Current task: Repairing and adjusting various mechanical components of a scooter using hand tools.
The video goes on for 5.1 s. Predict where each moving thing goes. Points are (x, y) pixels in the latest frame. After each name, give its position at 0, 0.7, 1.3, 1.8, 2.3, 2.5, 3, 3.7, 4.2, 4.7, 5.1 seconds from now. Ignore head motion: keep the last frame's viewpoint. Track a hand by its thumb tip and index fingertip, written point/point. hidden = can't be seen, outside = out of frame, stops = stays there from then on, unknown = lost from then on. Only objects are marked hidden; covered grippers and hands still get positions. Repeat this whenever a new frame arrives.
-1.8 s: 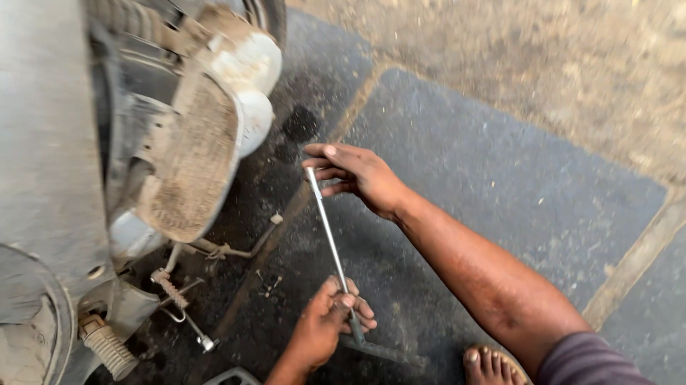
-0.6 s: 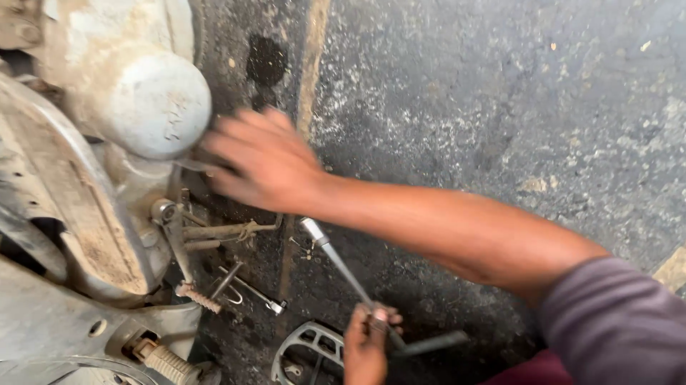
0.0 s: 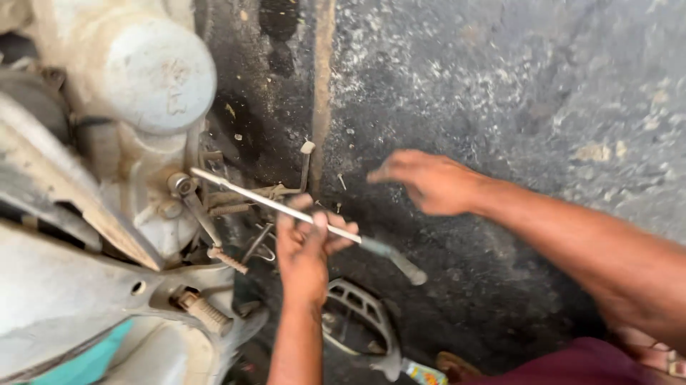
T-handle socket wrench: (311, 219) (253, 209) (246, 216) (227, 228) (232, 168) (235, 155) (240, 154) (226, 192) (241, 173) (237, 163) (242, 161)
left hand: (318, 216)/(309, 201) (235, 207)/(189, 186) (196, 221)/(189, 199) (210, 224)/(166, 200) (228, 201)/(189, 173) (235, 189)/(198, 159) (236, 190)/(195, 165) (191, 218)/(164, 194) (182, 203)/(117, 206) unknown
right hand: (401, 184)/(368, 171) (317, 246)/(284, 206) (317, 259)/(291, 228) (296, 267)/(270, 245) (300, 190)/(261, 180) (302, 173)/(262, 171) (301, 160)/(270, 168) (296, 205)/(264, 200) (302, 186)/(263, 190) (300, 180)/(264, 183) (303, 170)/(270, 175)

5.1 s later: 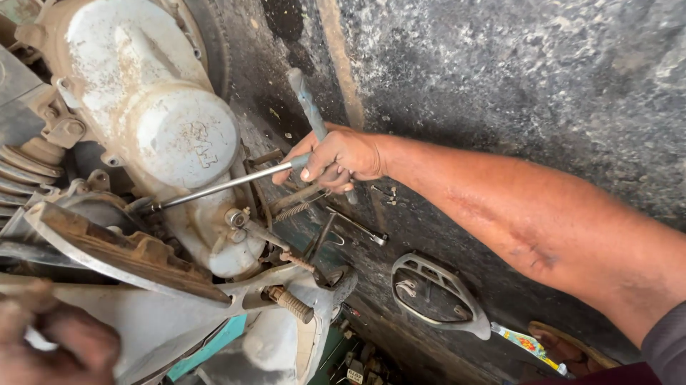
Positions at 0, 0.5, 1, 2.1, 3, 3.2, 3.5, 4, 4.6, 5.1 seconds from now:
T-handle socket wrench: (247, 179) (251, 182) (259, 181) (233, 276) (328, 236) (340, 244) (336, 259) (300, 256) (293, 284) (303, 264)
left hand: (98, 248)/(98, 233) (137, 179)/(136, 176) (148, 198)/(110, 200) (101, 204)/(88, 189) unknown
right hand: (306, 178)/(280, 184) (310, 177)/(283, 185) (309, 182)/(288, 187) (292, 287)/(285, 279) (370, 269)/(343, 246) (395, 286)/(365, 260) (379, 298)/(349, 272) (345, 306)/(302, 264) (353, 291)/(316, 255) (408, 290)/(363, 251)

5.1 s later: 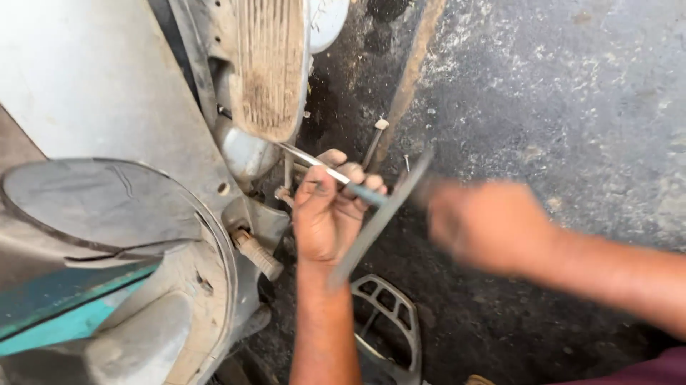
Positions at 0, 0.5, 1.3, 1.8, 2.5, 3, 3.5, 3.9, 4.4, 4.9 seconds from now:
T-handle socket wrench: (332, 173) (302, 177) (306, 191) (306, 191) (311, 191) (311, 189) (313, 199) (346, 249) (364, 273) (370, 276)
left hand: (321, 171)/(338, 157) (296, 177)/(305, 140) (286, 183)/(284, 156) (280, 189)/(279, 161) (286, 181)/(284, 155) (280, 183)/(279, 156) (282, 190)/(282, 162) (349, 250)/(354, 237) (377, 288)/(382, 278) (380, 286)/(384, 275)
right hand: (431, 210)/(393, 171) (402, 216)/(393, 169) (405, 230)/(394, 209) (400, 252)/(392, 237) (406, 240)/(385, 197) (410, 238)/(400, 226) (445, 189)/(438, 185) (296, 202)/(271, 166) (236, 163)/(217, 132) (236, 140)/(219, 106)

